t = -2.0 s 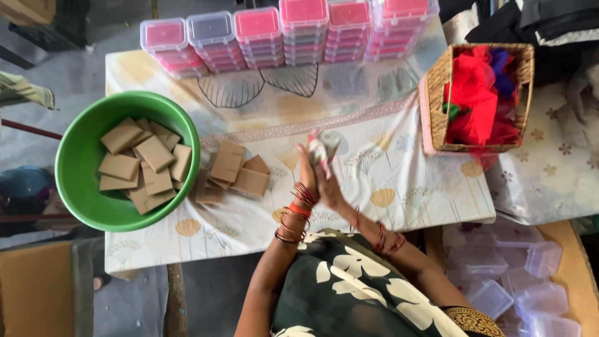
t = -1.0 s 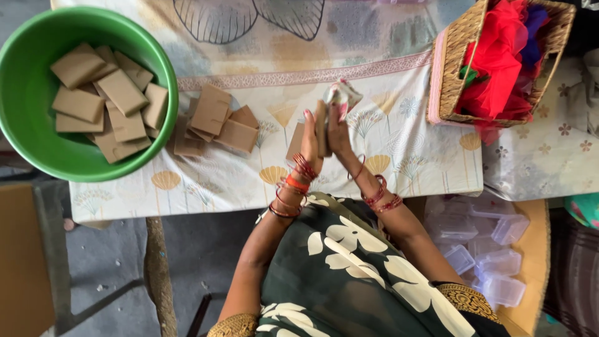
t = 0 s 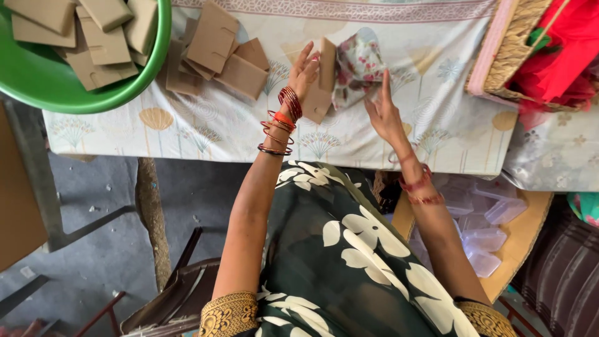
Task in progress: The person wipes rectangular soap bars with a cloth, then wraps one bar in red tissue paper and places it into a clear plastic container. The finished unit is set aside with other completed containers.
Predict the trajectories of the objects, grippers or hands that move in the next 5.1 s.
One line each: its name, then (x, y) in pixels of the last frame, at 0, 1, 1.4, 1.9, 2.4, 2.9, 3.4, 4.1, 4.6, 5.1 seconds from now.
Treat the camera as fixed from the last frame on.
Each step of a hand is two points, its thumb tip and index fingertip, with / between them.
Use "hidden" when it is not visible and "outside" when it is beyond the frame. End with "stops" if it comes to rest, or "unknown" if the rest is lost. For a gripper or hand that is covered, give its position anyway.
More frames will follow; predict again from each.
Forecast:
floral cloth: (358, 66) (358, 66) (358, 66) (358, 66) (358, 66) (358, 66) (358, 66) (397, 59) (358, 69) (374, 83)
tan soap bar: (327, 64) (357, 55) stops
tan soap bar: (316, 103) (316, 103) (316, 103) (316, 103) (316, 103) (316, 103) (341, 113) (375, 126) (379, 97) (386, 55)
left hand: (316, 60)/(312, 42) (285, 296)/(280, 285) outside/(167, 321) (444, 245)/(444, 235) (350, 117)/(353, 105) (344, 108)/(355, 93) (355, 96)/(350, 75) (342, 121)/(332, 96) (337, 79)/(347, 63) (339, 41)/(358, 26)
right hand: (363, 103)/(386, 69) (424, 231)/(398, 206) outside outside/(413, 333) (416, 302)/(409, 298) (451, 336)/(438, 334) (580, 286)/(569, 294) (381, 88)/(384, 73) (344, 111)/(351, 87) (356, 114)/(371, 71)

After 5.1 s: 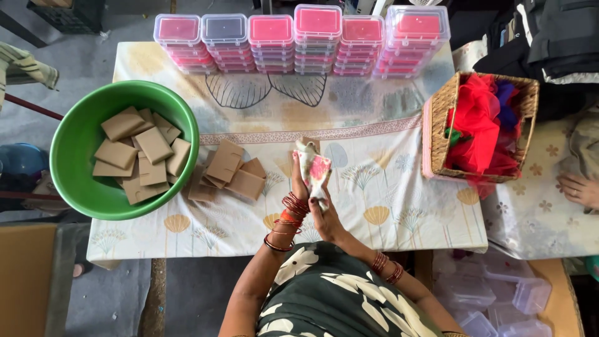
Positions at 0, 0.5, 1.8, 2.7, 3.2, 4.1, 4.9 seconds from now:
floral cloth: (314, 171) (314, 163) (356, 123) (335, 147) (327, 154) (354, 160) (366, 172)
tan soap bar: (304, 158) (304, 158) (304, 158) (304, 158) (304, 158) (304, 158) (298, 143)
tan soap bar: (305, 150) (306, 142) hidden hidden (320, 143) (339, 198) (324, 193)
left hand: (301, 158)/(314, 149) (300, 153)/(312, 138) (335, 160)/(335, 141) (325, 151)/(330, 134) (320, 147)/(320, 131) (330, 181)/(340, 179) (319, 161)/(306, 137)
right hand: (313, 196)/(318, 169) (328, 171)/(319, 159) (349, 148)/(336, 148) (341, 165)/(338, 143) (326, 176)/(332, 151) (370, 157)/(358, 158) (396, 178)/(382, 170)

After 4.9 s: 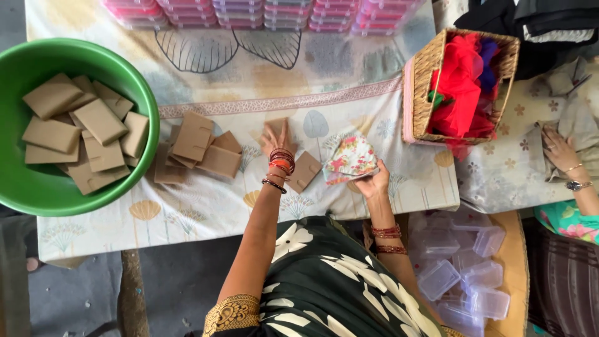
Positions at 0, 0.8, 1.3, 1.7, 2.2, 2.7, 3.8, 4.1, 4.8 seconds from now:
floral cloth: (351, 159) (345, 163) (360, 156) (331, 163) (325, 167) (317, 177) (321, 177) (333, 134) (315, 178)
tan soap bar: (277, 134) (285, 146) (318, 161) (322, 163) (315, 164) (308, 166) (316, 162) (330, 175) (313, 154)
left hand: (298, 146)/(281, 120) (307, 154)/(289, 123) (303, 158)/(302, 139) (308, 146)/(317, 140) (305, 147)/(308, 136) (296, 151)/(309, 143) (305, 152)/(319, 149) (316, 156)/(322, 145) (303, 148)/(313, 153)
right hand: (379, 159)/(364, 150) (374, 158)/(354, 150) (369, 150)/(357, 138) (332, 184)/(325, 156) (326, 192)/(324, 162) (321, 189)/(318, 161) (318, 202)/(315, 183) (329, 155)/(322, 143) (319, 192)/(314, 171)

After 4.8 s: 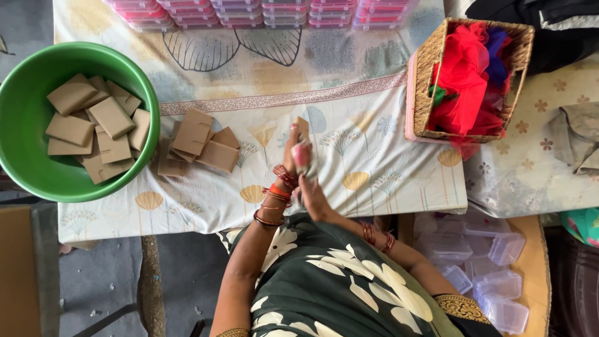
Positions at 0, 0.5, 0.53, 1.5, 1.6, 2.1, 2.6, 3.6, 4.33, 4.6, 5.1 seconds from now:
floral cloth: (303, 159) (315, 141) (312, 146) (324, 127) (312, 150) (312, 142) (322, 125) (335, 109) (335, 131) (318, 161) (322, 143)
tan soap bar: (301, 136) (303, 143) (301, 141) (305, 135) (306, 134) (310, 130) (314, 136) (323, 149) (314, 149) (298, 137) (310, 133)
left hand: (295, 131)/(306, 137) (298, 135)/(308, 127) (296, 135)/(306, 125) (307, 132)/(322, 128) (300, 130)/(317, 130) (304, 127)/(317, 125) (309, 124)/(320, 116) (316, 129)/(327, 120) (313, 140)/(316, 136) (298, 129)/(287, 122) (308, 124)/(302, 115)
right hand: (306, 172)/(304, 153) (313, 154)/(312, 136) (310, 161)/(312, 141) (318, 151)/(316, 133) (307, 169)/(316, 145) (312, 160)/(320, 141) (316, 149)/(317, 129) (330, 131)/(332, 114) (345, 121)/(332, 121) (332, 152)/(320, 150) (331, 155)/(317, 151)

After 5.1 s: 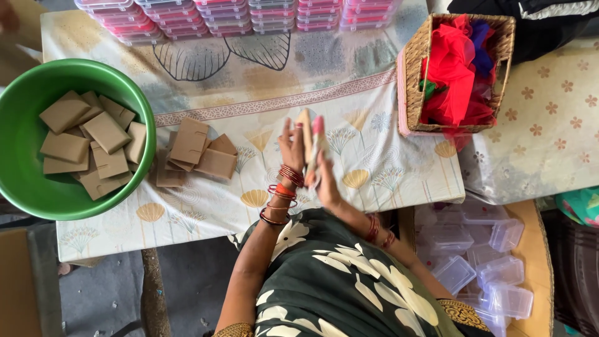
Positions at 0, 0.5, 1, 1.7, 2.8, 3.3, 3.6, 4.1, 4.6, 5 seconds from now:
floral cloth: (317, 145) (320, 123) (322, 115) (310, 143) (314, 135) (312, 127) (311, 122) stops
tan soap bar: (305, 136) (312, 154) (314, 140) (304, 122) (304, 126) (312, 155) (314, 152) (314, 153) (311, 151) (308, 148)
left hand: (302, 127)/(296, 119) (304, 136)/(314, 129) (306, 137)/(314, 122) (299, 128)/(313, 117) (298, 130)/(302, 112) (302, 134)/(303, 117) (302, 140)/(316, 128) (308, 139)/(315, 129) (305, 135)/(309, 117) (298, 132)/(303, 110)
right hand: (326, 156)/(313, 153) (323, 143)/(318, 124) (326, 133)/(325, 110) (312, 159)/(311, 132) (309, 159)/(304, 138) (316, 141)/(317, 123) (322, 133)/(324, 111) (317, 137)/(313, 114) (315, 145)/(313, 120) (318, 140)/(318, 124)

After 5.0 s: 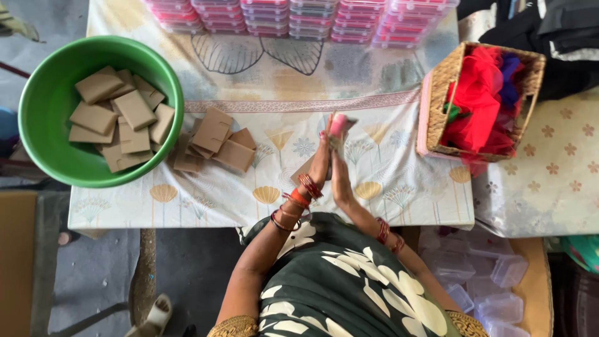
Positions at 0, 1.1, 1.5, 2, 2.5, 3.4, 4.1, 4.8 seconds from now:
floral cloth: (339, 129) (337, 138) (351, 117) (353, 124) (341, 128) (329, 140) (304, 155) (342, 153)
tan soap bar: (329, 154) hidden hidden (349, 151) (341, 159) (319, 137) (312, 145) (313, 164)
left hand: (323, 137)/(329, 116) (326, 142)/(331, 121) (336, 144)/(339, 128) (343, 150)/(345, 137) (335, 149)/(338, 133) (317, 143)/(322, 129) (312, 155)/(317, 151) (305, 159)/(314, 156)
right hand: (340, 148)/(341, 132) (339, 153)/(340, 134) (356, 129)/(351, 120) (362, 127)/(352, 117) (353, 126)/(350, 117) (328, 159)/(325, 146) (313, 168)/(318, 148) (366, 139)/(353, 130)

